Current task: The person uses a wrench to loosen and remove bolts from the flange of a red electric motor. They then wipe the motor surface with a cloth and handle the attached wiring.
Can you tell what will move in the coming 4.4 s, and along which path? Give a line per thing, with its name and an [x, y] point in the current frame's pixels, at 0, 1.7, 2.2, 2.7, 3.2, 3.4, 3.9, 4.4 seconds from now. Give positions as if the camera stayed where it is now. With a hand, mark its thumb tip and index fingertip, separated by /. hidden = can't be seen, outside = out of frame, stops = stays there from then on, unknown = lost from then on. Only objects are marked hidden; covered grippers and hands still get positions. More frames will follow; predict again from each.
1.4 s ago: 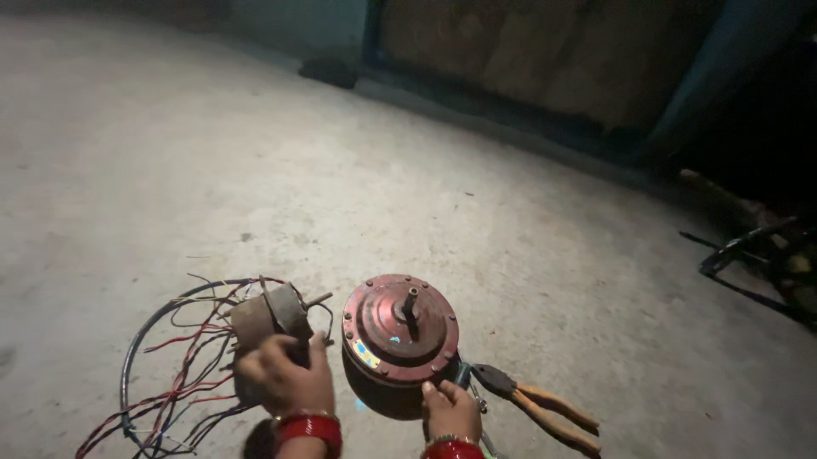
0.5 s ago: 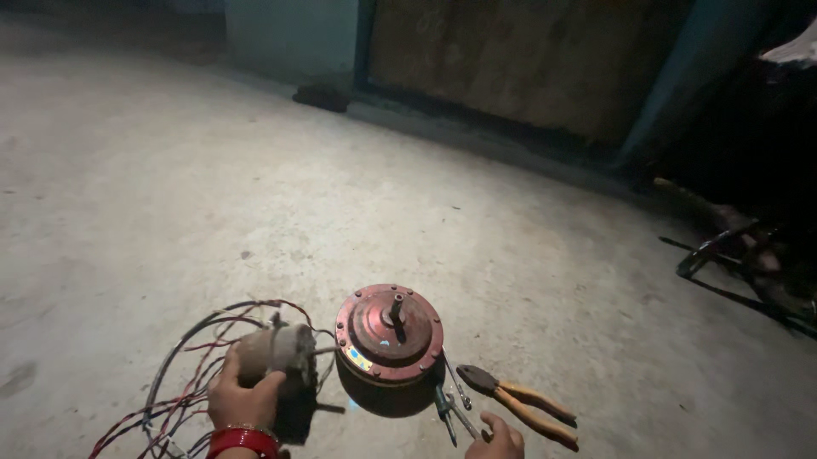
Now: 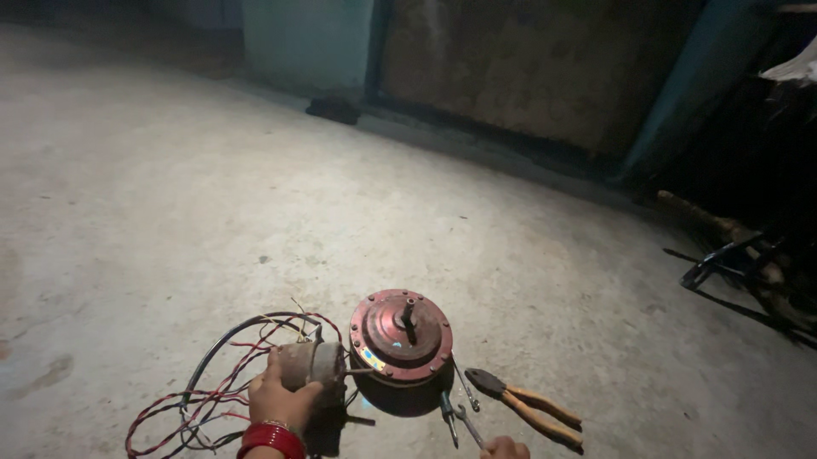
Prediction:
small grey motor with attached wires: [309, 368] [325, 370] [324, 373] [327, 377] [358, 369] [380, 374] [395, 421] [409, 434]
left hand: [319, 384]/[269, 345] [342, 404]/[311, 330] [338, 409]/[307, 333] [344, 406]/[304, 340] [367, 396]/[339, 336] [377, 406]/[363, 346] [363, 384]/[353, 354] [357, 389]/[346, 379]
right hand: [477, 439]/[490, 435] [461, 449]/[474, 418] [398, 384]/[400, 390] [363, 365]/[378, 353] [387, 378]/[390, 372] [406, 378]/[408, 371] [406, 406]/[440, 375] outside/[455, 376]

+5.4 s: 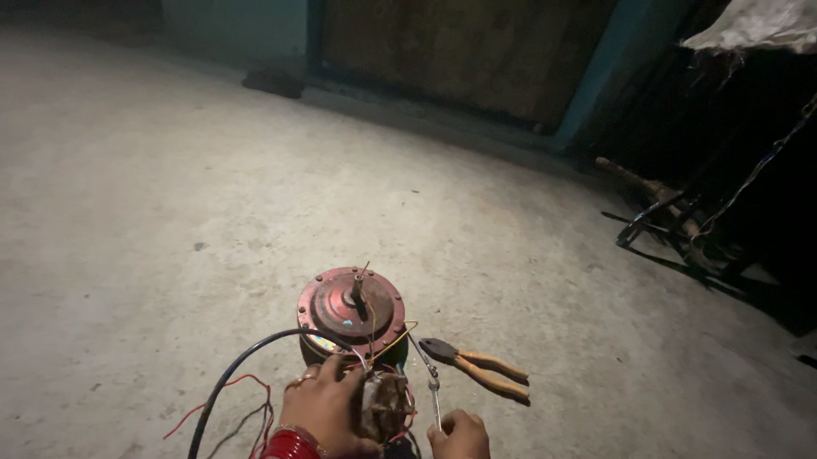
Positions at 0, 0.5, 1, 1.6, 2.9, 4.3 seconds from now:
small grey motor with attached wires: [378, 407] [373, 405] [384, 399] [384, 399] [391, 383] [395, 364]
round red electric motor: [351, 312] [351, 312] [351, 312] [366, 296] [352, 285] [352, 285]
left hand: [375, 455]/[361, 367] [361, 432]/[362, 388] [356, 349]/[334, 325] [364, 336]/[330, 315] [371, 357]/[364, 343] [370, 333]/[377, 327]
right hand: [432, 430]/[447, 425] [435, 443]/[450, 437] [418, 368]/[416, 365] [385, 322]/[386, 317] [447, 403]/[465, 397] [455, 430]/[465, 417]

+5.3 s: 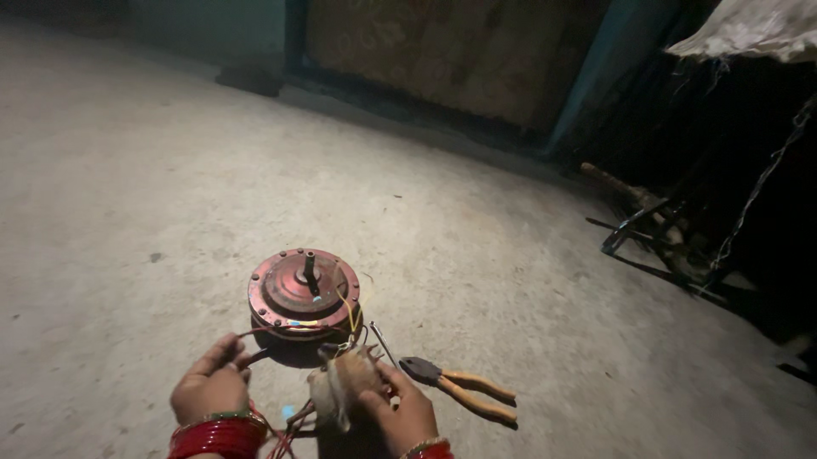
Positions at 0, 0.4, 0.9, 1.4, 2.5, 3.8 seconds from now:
small grey motor with attached wires: [345, 389] [347, 393] [346, 399] [347, 380] [364, 377] [354, 377]
left hand: [229, 364]/[230, 337] [188, 348]/[174, 330] [296, 314]/[315, 307] [132, 353]/[90, 340] [359, 427]/[354, 344] [351, 429]/[344, 347]
right hand: [362, 400]/[380, 366] [365, 420]/[383, 383] [358, 433]/[377, 394] [371, 389]/[385, 359] [420, 456]/[425, 453] [427, 446]/[428, 457]

